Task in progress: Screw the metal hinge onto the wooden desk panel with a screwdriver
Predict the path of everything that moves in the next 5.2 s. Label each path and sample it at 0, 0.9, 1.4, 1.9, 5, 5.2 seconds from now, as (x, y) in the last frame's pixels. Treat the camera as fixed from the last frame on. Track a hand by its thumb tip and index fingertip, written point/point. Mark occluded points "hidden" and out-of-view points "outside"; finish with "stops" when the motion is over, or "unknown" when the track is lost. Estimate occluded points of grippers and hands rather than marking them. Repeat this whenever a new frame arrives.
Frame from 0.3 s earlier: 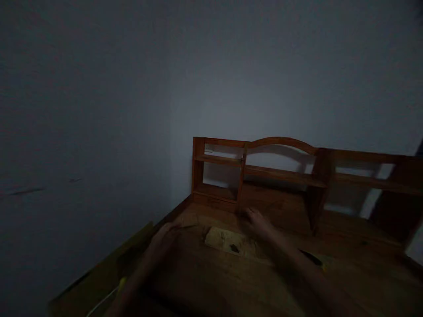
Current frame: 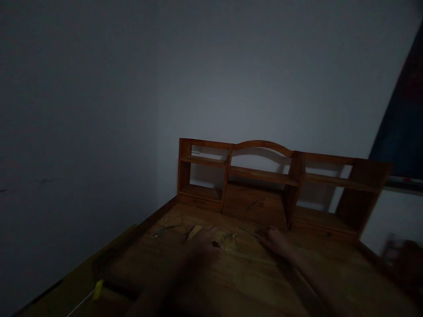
long wooden plank: (233, 243) (166, 254) (119, 263) (122, 244) (168, 227) (168, 227)
yellow and black screwdriver: (266, 240) (299, 226) (230, 241) (200, 243) (198, 224) (198, 224)
right hand: (262, 239)/(261, 235) (295, 225)/(290, 226) (230, 245)/(227, 240) (207, 243)/(200, 241) (311, 244)/(307, 246) (312, 246)/(309, 252)

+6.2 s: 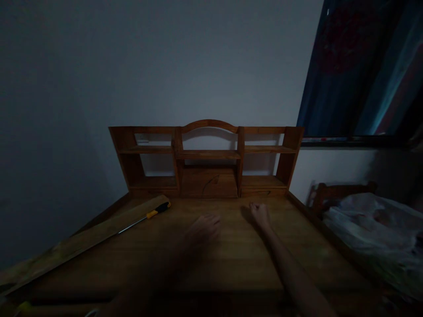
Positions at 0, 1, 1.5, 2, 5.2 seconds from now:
long wooden plank: (93, 236) (93, 236) (93, 236) (93, 236) (209, 220)
left hand: (218, 226)/(219, 227) (211, 216)/(216, 215) (209, 214)/(214, 213) (210, 215)/(215, 214) (207, 235)/(210, 210)

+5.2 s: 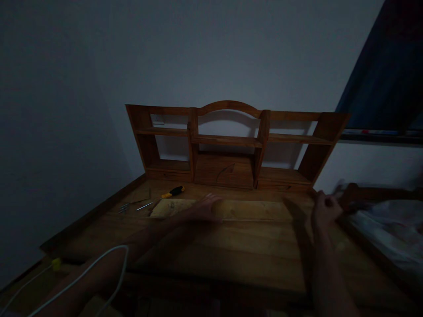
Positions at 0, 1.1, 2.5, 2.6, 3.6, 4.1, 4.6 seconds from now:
left hand: (220, 224)/(224, 200) (222, 217)/(225, 197) (226, 218)/(235, 214) (226, 218)/(235, 214) (224, 216)/(235, 214) (220, 215)/(234, 213) (221, 216)/(234, 213)

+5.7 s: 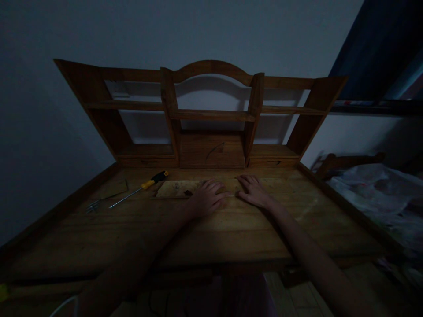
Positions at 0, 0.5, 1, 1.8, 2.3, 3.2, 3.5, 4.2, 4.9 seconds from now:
right hand: (238, 193)/(238, 178) (239, 193)/(235, 179) (238, 193)/(234, 180) (239, 191)/(235, 179) (243, 185)/(238, 181) (243, 191)/(240, 193) (243, 193)/(240, 195) (242, 195)/(240, 197) (251, 183)/(245, 186)

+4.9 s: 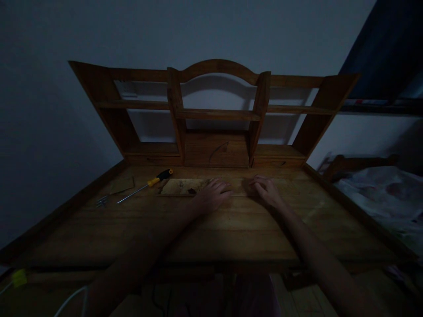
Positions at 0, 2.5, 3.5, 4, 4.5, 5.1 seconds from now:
small wooden block: (122, 185) (123, 163) (236, 196) (239, 205) stops
left hand: (224, 197)/(233, 193) (140, 170)/(136, 150) (237, 212)/(238, 178) (242, 224)/(245, 189) stops
right hand: (255, 183)/(248, 186) (260, 178)/(257, 179) (248, 183)/(243, 181) (248, 185)/(244, 187) stops

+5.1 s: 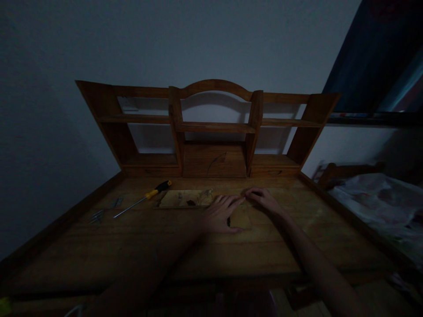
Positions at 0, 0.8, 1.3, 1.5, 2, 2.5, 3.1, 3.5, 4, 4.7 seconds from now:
left hand: (243, 234)/(247, 199) (247, 230)/(243, 205) (244, 227)/(249, 221) (242, 227)/(250, 222) (240, 226)/(252, 222) (238, 223)/(253, 218) stops

